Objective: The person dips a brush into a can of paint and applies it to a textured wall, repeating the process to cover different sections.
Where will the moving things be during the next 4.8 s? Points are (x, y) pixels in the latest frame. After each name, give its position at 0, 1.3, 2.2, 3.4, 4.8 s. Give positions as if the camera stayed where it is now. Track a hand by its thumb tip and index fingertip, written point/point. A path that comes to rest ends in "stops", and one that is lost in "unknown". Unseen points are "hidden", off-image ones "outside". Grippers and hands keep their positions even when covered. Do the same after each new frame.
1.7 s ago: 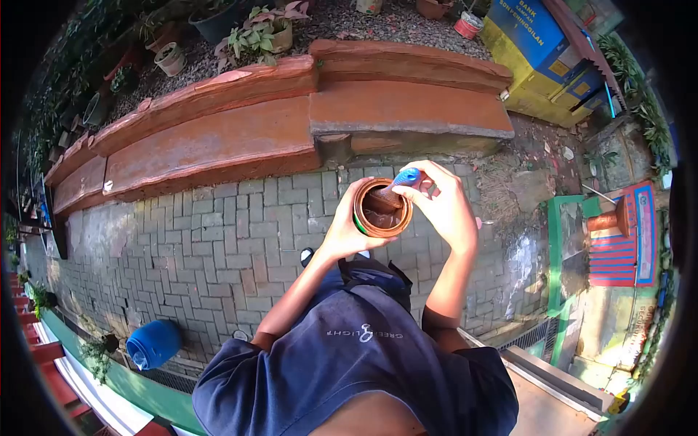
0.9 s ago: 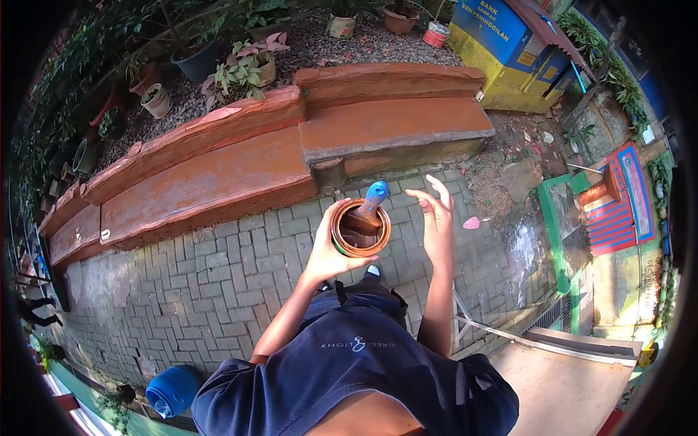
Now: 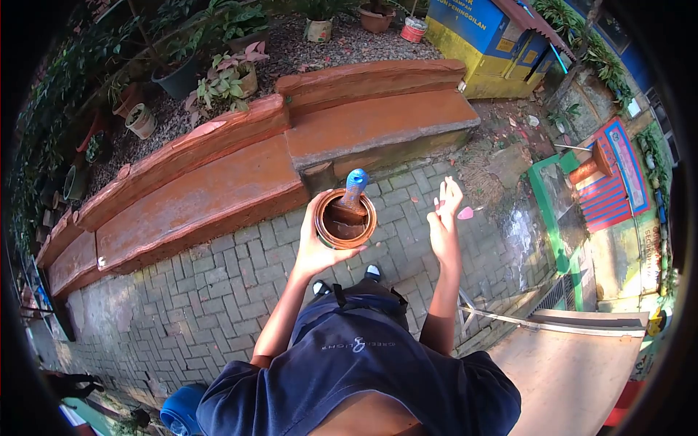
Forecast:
green paint can: (345, 221) (342, 182) (322, 168) (328, 161) (323, 168)
blue-handled paintbrush: (351, 196) (348, 158) (331, 146) (336, 142) (331, 152)
left hand: (364, 251)/(330, 191) (364, 209)/(327, 154) (332, 202)/(318, 137) (338, 193)/(326, 130) (332, 200)/(319, 136)
right hand: (429, 203)/(444, 178) (355, 165)/(359, 127) (332, 148)/(346, 133) (340, 148)/(349, 133) (333, 158)/(343, 143)

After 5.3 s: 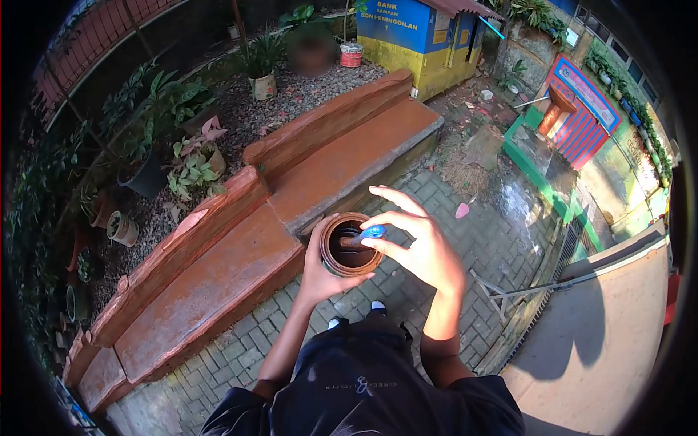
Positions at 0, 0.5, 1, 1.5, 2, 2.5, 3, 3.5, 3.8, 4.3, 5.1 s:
green paint can: (351, 246) (351, 242) (350, 238) (348, 230) (349, 230) (352, 228) (355, 226) (357, 224) (357, 226) (359, 220) (354, 226)
blue-handled paintbrush: (362, 238) (363, 234) (362, 231) (358, 227) (359, 225) (365, 226) (366, 224) (372, 207) (368, 214) (370, 208) (365, 216)
left hand: (371, 277)/(334, 217) (373, 271)/(334, 211) (372, 268)/(335, 209) (368, 261)/(332, 202) (370, 260)/(331, 202) unknown
right hand: (368, 245)/(368, 227) (370, 242)/(370, 224) (370, 240)/(370, 221) (366, 236)/(366, 215) (368, 233)/(368, 215) (374, 231)/(374, 211) (375, 229)/(374, 210) (375, 209)/(377, 190) (367, 218)/(370, 198) (373, 210)/(373, 188) (372, 217)/(371, 198)

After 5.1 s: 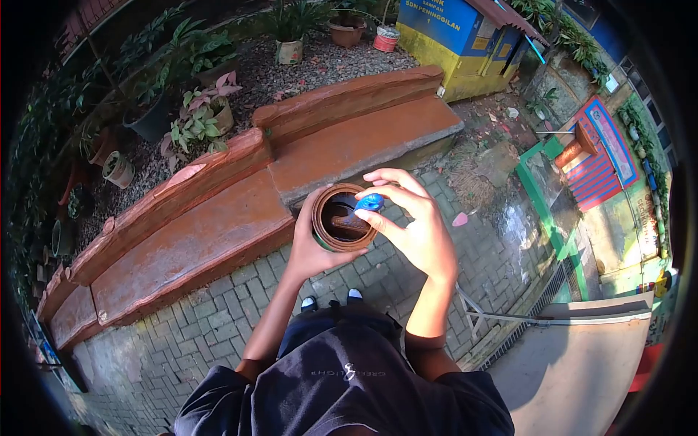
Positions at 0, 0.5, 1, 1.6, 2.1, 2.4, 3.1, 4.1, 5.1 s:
green paint can: (345, 219) (342, 217) (338, 214) (349, 200) (368, 188) (399, 183) (409, 131) (432, 138) (422, 173)
blue-handled paintbrush: (358, 214) (354, 215) (354, 210) (365, 189) (394, 172) (417, 169) (426, 106) (449, 118) (435, 157)
right hand: (364, 217)/(368, 195) (359, 221)/(363, 197) (355, 218)/(363, 192) (367, 198)/(374, 173) (397, 172)/(407, 155) (417, 172)/(418, 158) (433, 104)/(434, 94) (450, 105)/(448, 100) (443, 152)/(443, 140)

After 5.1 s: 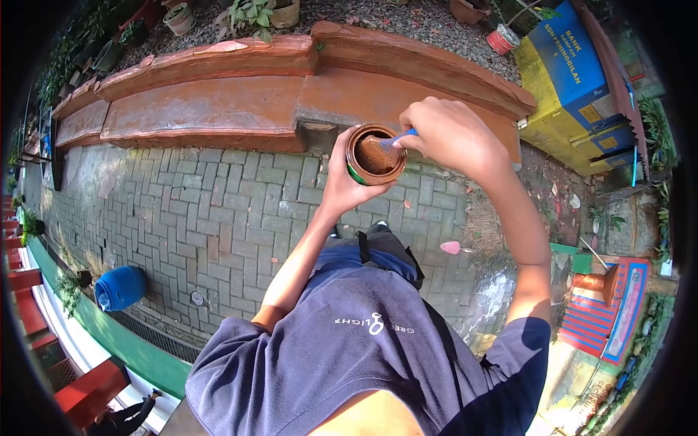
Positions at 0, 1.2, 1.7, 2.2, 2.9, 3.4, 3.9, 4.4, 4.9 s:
green paint can: (375, 156) (363, 118) (359, 113) (355, 107) stops
blue-handled paintbrush: (388, 145) (409, 90) (411, 78) (407, 76) (413, 68) (411, 58) (407, 62) stops
left hand: (393, 182)/(358, 126) (387, 139)/(347, 93) unknown
right hand: (403, 144)/(418, 133) (430, 85)/(451, 88) (434, 74)/(456, 88) (431, 73)/(446, 86) (436, 67)/(450, 79) (435, 60)/(450, 69) (430, 65)/(444, 67) (432, 67)/(443, 67) (436, 69)/(444, 63)

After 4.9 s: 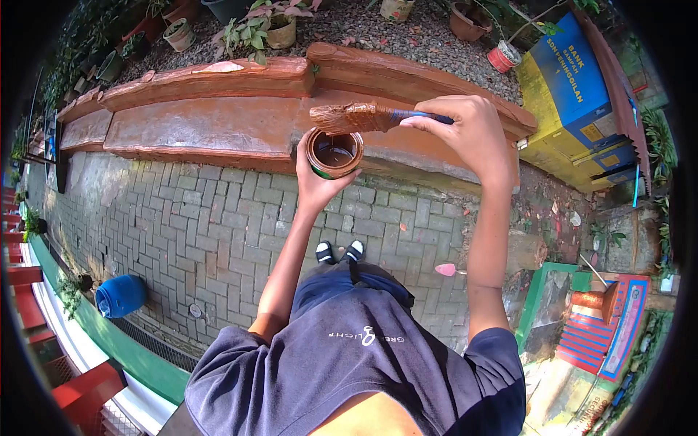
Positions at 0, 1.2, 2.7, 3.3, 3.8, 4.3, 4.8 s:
green paint can: (334, 153) (302, 179) (290, 183) (286, 187) stops
blue-handled paintbrush: (377, 117) (327, 168) (309, 160) (311, 172) (307, 159) (305, 165) (306, 175)
left hand: (358, 171)/(315, 129) (319, 190)/(290, 167) (296, 183)/(281, 174) (294, 188)/(278, 180) stops
right hand: (408, 126)/(421, 115) (341, 166)/(347, 171) (316, 162)/(316, 165) (314, 174)/(318, 176) (314, 162)/(314, 165) (311, 168)/(310, 172) (312, 179)/(315, 178)

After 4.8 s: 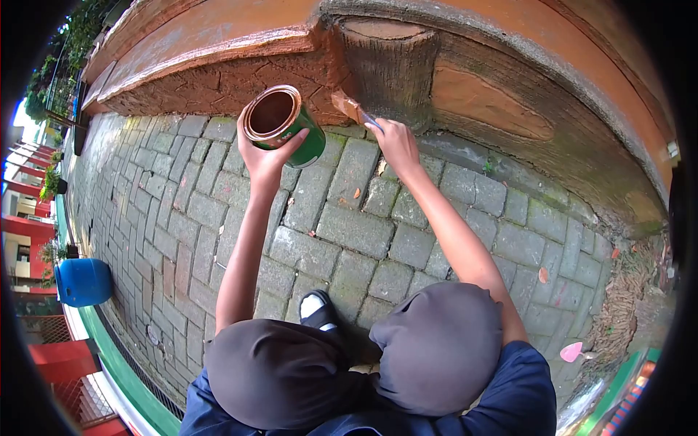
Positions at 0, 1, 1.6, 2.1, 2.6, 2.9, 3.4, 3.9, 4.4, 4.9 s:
green paint can: (284, 125) (291, 125) (262, 141) (273, 135) (272, 139) (255, 137) (258, 131) (240, 100) (293, 102) (315, 114)
blue-handled paintbrush: (357, 113) (426, 125) (348, 125) (441, 140) (318, 137) (390, 133) (420, 132) (377, 135) (367, 119) (372, 123)
left hand: (305, 132)/(260, 103) (311, 130)/(268, 102) (284, 148)/(240, 121) (297, 143)/(252, 112) (292, 149)/(253, 117) (273, 143)/(236, 117) (280, 140)/(237, 112) (254, 100)/(211, 76) (318, 117)/(272, 71) (342, 128)/(293, 78)
right hand: (370, 124)/(379, 127) (415, 146)/(425, 136) (350, 137)/(354, 138) (439, 154)/(440, 159) (336, 150)/(337, 150) (403, 144)/(404, 148) (413, 149)/(422, 144) (375, 155)/(386, 144) (387, 129)/(377, 116) (390, 135)/(388, 131)

